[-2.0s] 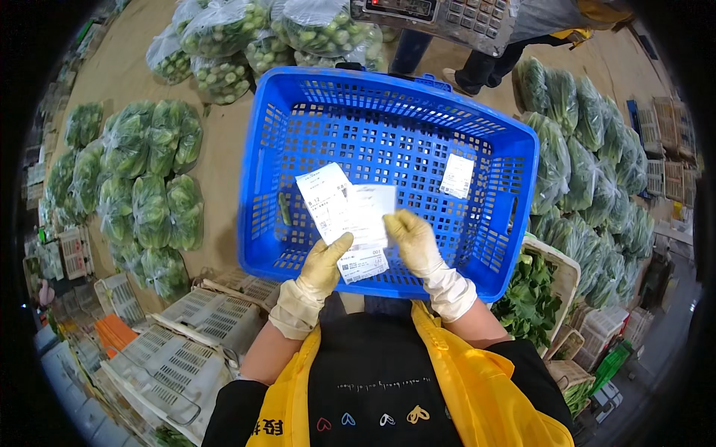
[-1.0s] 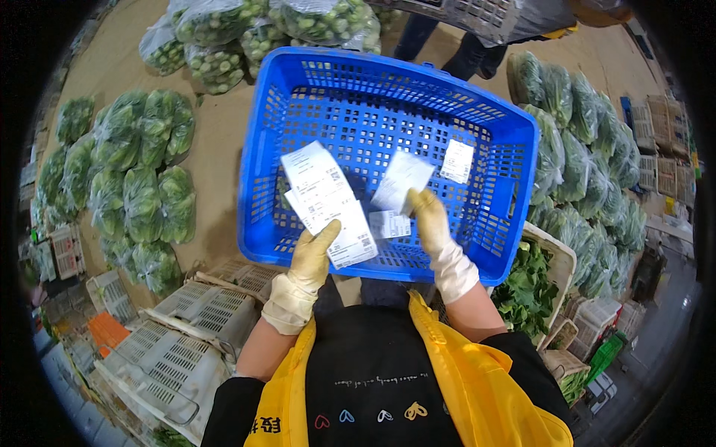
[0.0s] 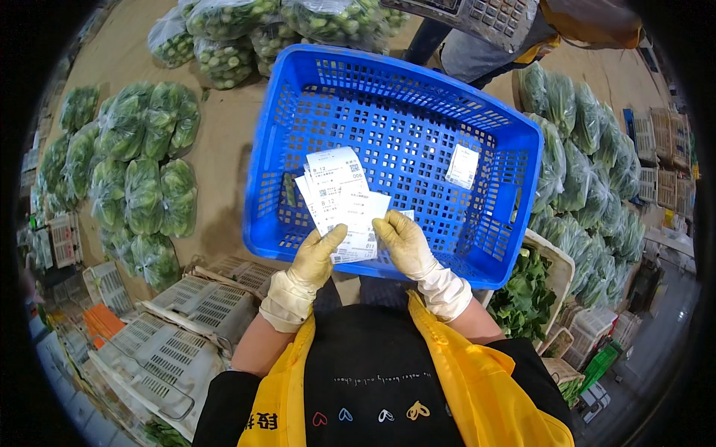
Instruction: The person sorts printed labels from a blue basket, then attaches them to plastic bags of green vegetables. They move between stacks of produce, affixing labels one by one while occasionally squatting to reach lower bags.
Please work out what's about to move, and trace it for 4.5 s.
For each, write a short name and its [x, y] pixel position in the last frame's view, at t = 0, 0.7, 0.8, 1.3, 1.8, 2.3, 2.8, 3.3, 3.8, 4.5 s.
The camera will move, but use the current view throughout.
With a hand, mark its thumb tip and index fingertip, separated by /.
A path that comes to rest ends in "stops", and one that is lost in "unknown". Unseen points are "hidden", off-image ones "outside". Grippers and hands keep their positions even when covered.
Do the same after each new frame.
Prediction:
stack of white printed labels: [338, 203] [292, 203] [295, 201] [301, 195] [294, 196] [338, 205] [337, 200] [345, 205] [315, 160] [277, 162]
small white printed label: [367, 211] [349, 134] stops
white printed label strip: hidden hidden [303, 191] [347, 185] [401, 189] [424, 228] stops
white printed label strip: hidden hidden hidden hidden hidden hidden [392, 220] [462, 175] [469, 164] [469, 164]
white printed label strip: hidden hidden hidden hidden hidden hidden hidden hidden [329, 176] [360, 154]
left hand: [343, 229]/[348, 213] [300, 231]/[302, 214] [307, 229]/[308, 208] [306, 219]/[314, 203] [291, 211]/[296, 195] [343, 232]/[345, 212] [361, 252]/[367, 222] [340, 225]/[348, 208] [327, 206]/[335, 186] [278, 184]/[287, 171]
right hand: [375, 225]/[371, 229] [323, 210]/[332, 215] [324, 218]/[333, 224] [354, 206]/[346, 197] [427, 206]/[420, 203] [384, 227]/[382, 222] [397, 239]/[391, 233] [468, 177]/[462, 174] [348, 200]/[353, 206] [385, 162]/[375, 164]

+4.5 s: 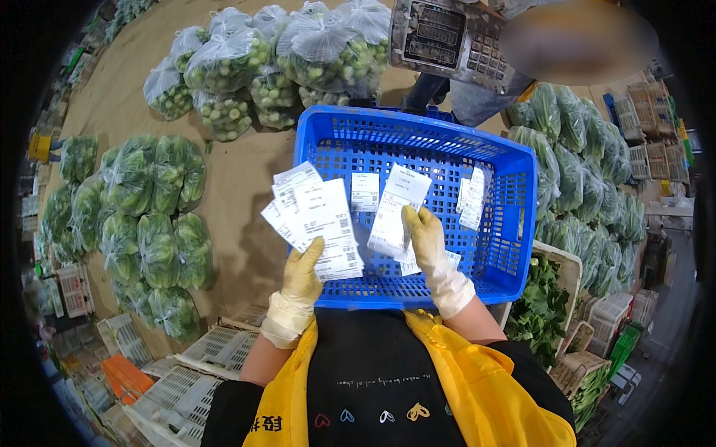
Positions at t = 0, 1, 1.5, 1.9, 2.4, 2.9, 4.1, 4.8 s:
stack of white printed labels: [315, 220] [325, 213] [341, 222] [358, 217] [337, 223] [349, 224] [362, 232] [342, 231]
white printed label strip: [398, 211] [382, 218] [443, 257] [462, 252] [462, 252] [462, 252] hidden hidden
small white printed label: hidden hidden hidden [394, 236] [441, 201] [472, 195] [472, 195] hidden
white printed label strip: hidden hidden hidden hidden hidden hidden [431, 258] [449, 264]
left hand: [320, 240]/[324, 227] [341, 241]/[346, 225] [344, 240]/[346, 227] [374, 251]/[372, 230] [337, 237]/[341, 226] [358, 253]/[359, 235] [365, 253]/[367, 237] [350, 251]/[352, 235]
right hand: [407, 209]/[397, 210] [382, 232]/[372, 230] [447, 253]/[450, 241] [389, 246]/[383, 235] [452, 202]/[445, 209] [393, 234]/[389, 235] [438, 259]/[441, 245] [448, 199]/[444, 201]

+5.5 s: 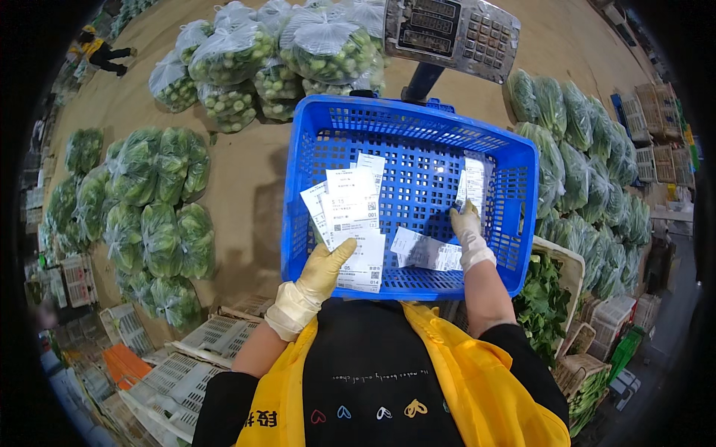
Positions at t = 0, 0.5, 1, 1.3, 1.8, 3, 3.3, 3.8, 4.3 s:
stack of white printed labels: [348, 223] [347, 218] [327, 219] [328, 215] [342, 208] [342, 217] [340, 215] [325, 227] [342, 228]
small white printed label: hidden [364, 239] [375, 183] [372, 178] stops
white printed label strip: hidden hidden hidden hidden hidden [371, 215] [359, 226] [404, 203] [419, 247]
left hand: [353, 244]/[358, 230] [335, 225]/[350, 214] [326, 232]/[333, 220] [334, 237]/[338, 223] [337, 232]/[346, 218] [350, 240]/[356, 221] [347, 239]/[352, 220] [323, 239]/[326, 220] [343, 240]/[342, 221]
right hand: [452, 208]/[465, 201] [372, 247]/[364, 239] [389, 182]/[395, 182] [351, 242]/[353, 242] [365, 234]/[357, 234] [376, 242]/[369, 230] [370, 247]/[363, 236] [417, 217]/[413, 209] [410, 212]/[408, 202]

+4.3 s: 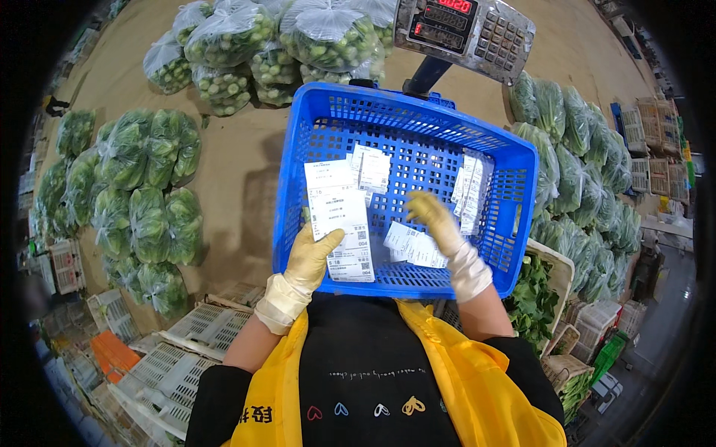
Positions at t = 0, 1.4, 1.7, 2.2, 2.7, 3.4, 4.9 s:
stack of white printed labels: [339, 219] [327, 190] [328, 197] [356, 204] [438, 194] [471, 188] [471, 188]
white printed label strip: hidden [342, 227] [465, 191] [478, 188] [478, 188] hidden hidden
left hand: [342, 233]/[341, 213] [322, 217]/[330, 203] [328, 225]/[337, 211] [356, 238]/[365, 221] [349, 247]/[360, 237] [353, 241]/[355, 234] [367, 193]/[347, 173]
right hand: [411, 208]/[409, 197] [351, 224]/[343, 222] [474, 189]/[470, 189] [391, 221]/[379, 212] [445, 196]/[442, 189] [405, 219]/[403, 217] [369, 203]/[385, 183]

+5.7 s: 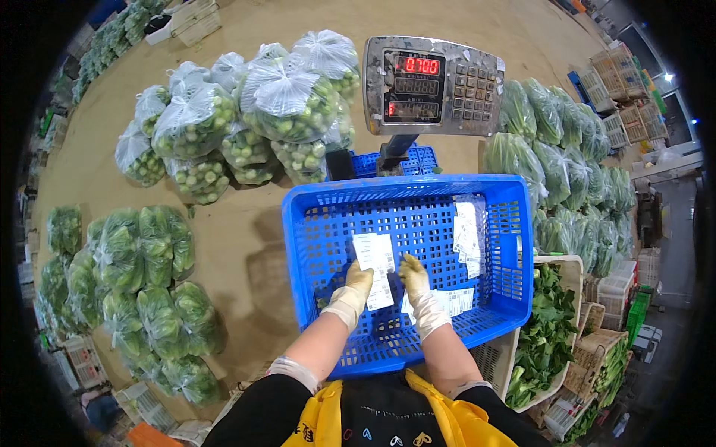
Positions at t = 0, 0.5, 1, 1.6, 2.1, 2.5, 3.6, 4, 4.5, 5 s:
small bundle of white printed labels: [375, 268] [316, 346] [177, 326] [88, 241] [53, 184] [51, 159] [56, 121] [62, 98] [92, 59] [133, 25]
white printed sticker label: hidden [379, 250] [365, 273] [125, 230] hidden hidden [69, 123] [71, 102] [93, 71] [120, 42]
left hand: [372, 269]/[371, 259] [313, 336]/[313, 318] [236, 323]/[248, 309] [129, 257]/[131, 245] [81, 212]/[75, 209] [71, 181]/[75, 176] [68, 133]/[71, 130] [71, 110]/[74, 111] [95, 67]/[98, 68] [140, 22]/[143, 25]
right hand: [400, 267]/[403, 256] [373, 266]/[395, 256] [367, 296]/[362, 285] [132, 243]/[139, 246] [80, 201]/[82, 208] [72, 174]/[76, 178] [72, 124]/[73, 127] [72, 110]/[71, 106] [91, 71]/[91, 68] [121, 47]/[123, 49]

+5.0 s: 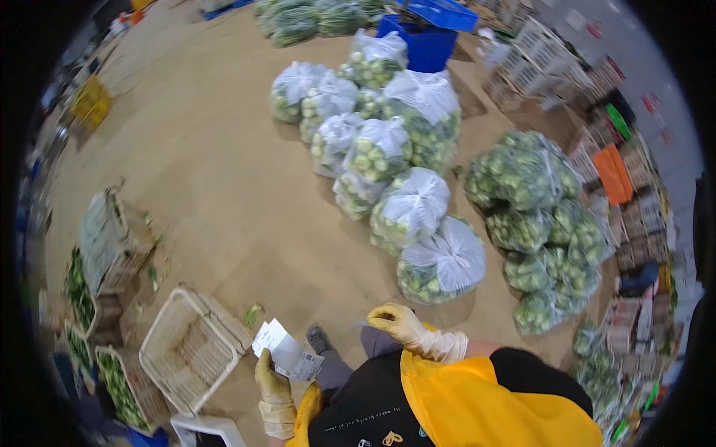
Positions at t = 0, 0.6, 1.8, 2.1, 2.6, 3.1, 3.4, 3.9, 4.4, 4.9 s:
small bundle of white printed labels: [284, 350] [334, 289] [320, 236] [318, 235] [321, 232] [324, 233] [330, 235] [324, 241] [329, 247] [323, 239]
white printed sticker label: [365, 324] [403, 224] [393, 215] stops
white printed sticker label: hidden hidden hidden hidden hidden hidden [335, 232] [326, 234] [345, 240] [392, 218]
left hand: [263, 351]/[269, 341] [324, 284]/[330, 287] [319, 238]/[324, 242] [319, 238]/[324, 241] [318, 243]/[322, 242] [319, 236]/[323, 235] [321, 236]/[328, 236] [324, 245]/[330, 244] [321, 254]/[329, 252] [316, 247]/[322, 245]
right hand: [372, 322]/[370, 319] [409, 227]/[409, 225] [331, 243]/[330, 234] [330, 242]/[329, 238] [329, 237]/[333, 238] [333, 236]/[336, 239] [342, 232]/[341, 234] [329, 243]/[327, 235] [347, 243]/[348, 245] [391, 234]/[395, 224]

